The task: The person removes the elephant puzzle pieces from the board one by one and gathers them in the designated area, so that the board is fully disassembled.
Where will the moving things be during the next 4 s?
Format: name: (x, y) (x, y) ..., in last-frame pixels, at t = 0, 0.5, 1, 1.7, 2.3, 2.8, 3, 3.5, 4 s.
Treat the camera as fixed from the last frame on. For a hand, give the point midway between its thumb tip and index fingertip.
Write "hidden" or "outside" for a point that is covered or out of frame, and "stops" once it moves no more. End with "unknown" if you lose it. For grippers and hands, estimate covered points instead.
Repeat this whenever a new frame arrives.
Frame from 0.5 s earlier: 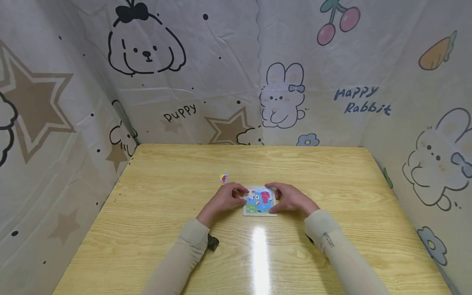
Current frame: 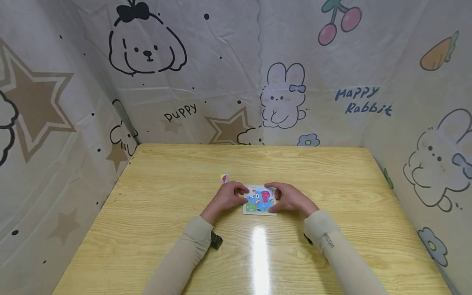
blue elephant trunk puzzle piece: (251, 199) (251, 199) (250, 198) (251, 198) (253, 197) (252, 196) (249, 195) (239, 188) (225, 181)
left hand: (247, 195) (248, 197) (248, 197) (248, 196) (250, 195) (248, 191) (245, 189) (234, 184) (222, 177)

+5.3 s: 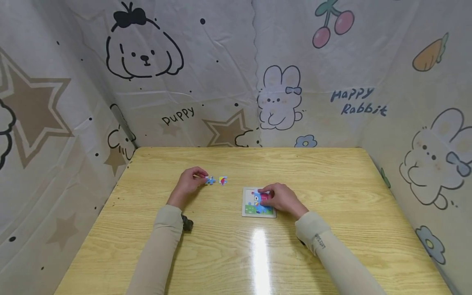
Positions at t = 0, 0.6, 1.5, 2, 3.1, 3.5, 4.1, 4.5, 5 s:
left hand: (208, 176) (205, 175) (205, 176) (205, 176) (243, 200) (247, 206) stops

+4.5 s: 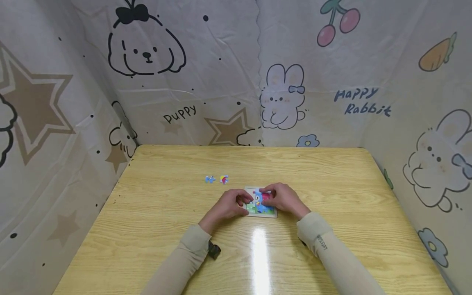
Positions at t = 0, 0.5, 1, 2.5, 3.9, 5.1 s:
green grass puzzle piece: (251, 208) (251, 208) (252, 207) (236, 197) (198, 180) (194, 177)
left hand: (250, 205) (250, 205) (250, 205) (236, 192) (199, 174) (194, 173)

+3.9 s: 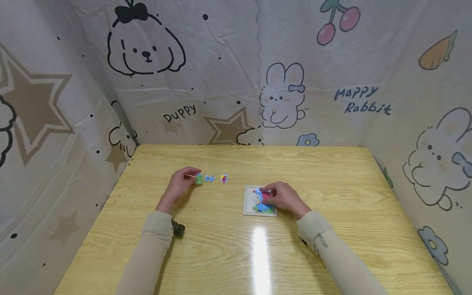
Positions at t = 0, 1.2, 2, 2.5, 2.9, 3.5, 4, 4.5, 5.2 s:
left hand: (199, 174) (194, 173) (194, 174) (193, 173) (206, 171) (249, 185) (252, 189) (253, 189) (255, 186)

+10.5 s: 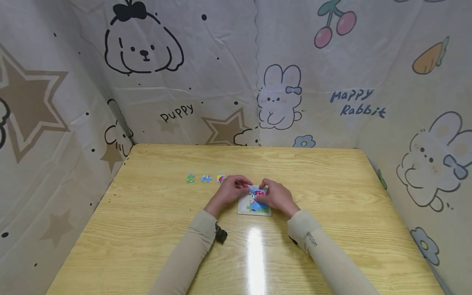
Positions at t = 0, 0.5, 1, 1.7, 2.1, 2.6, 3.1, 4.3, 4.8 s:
blue and pink elephant head puzzle piece: (254, 188) (253, 189) (253, 189) (235, 189) (221, 191) stops
left hand: (250, 186) (249, 185) (249, 185) (231, 186) (218, 188) (216, 189) (215, 189) (215, 188) (219, 188)

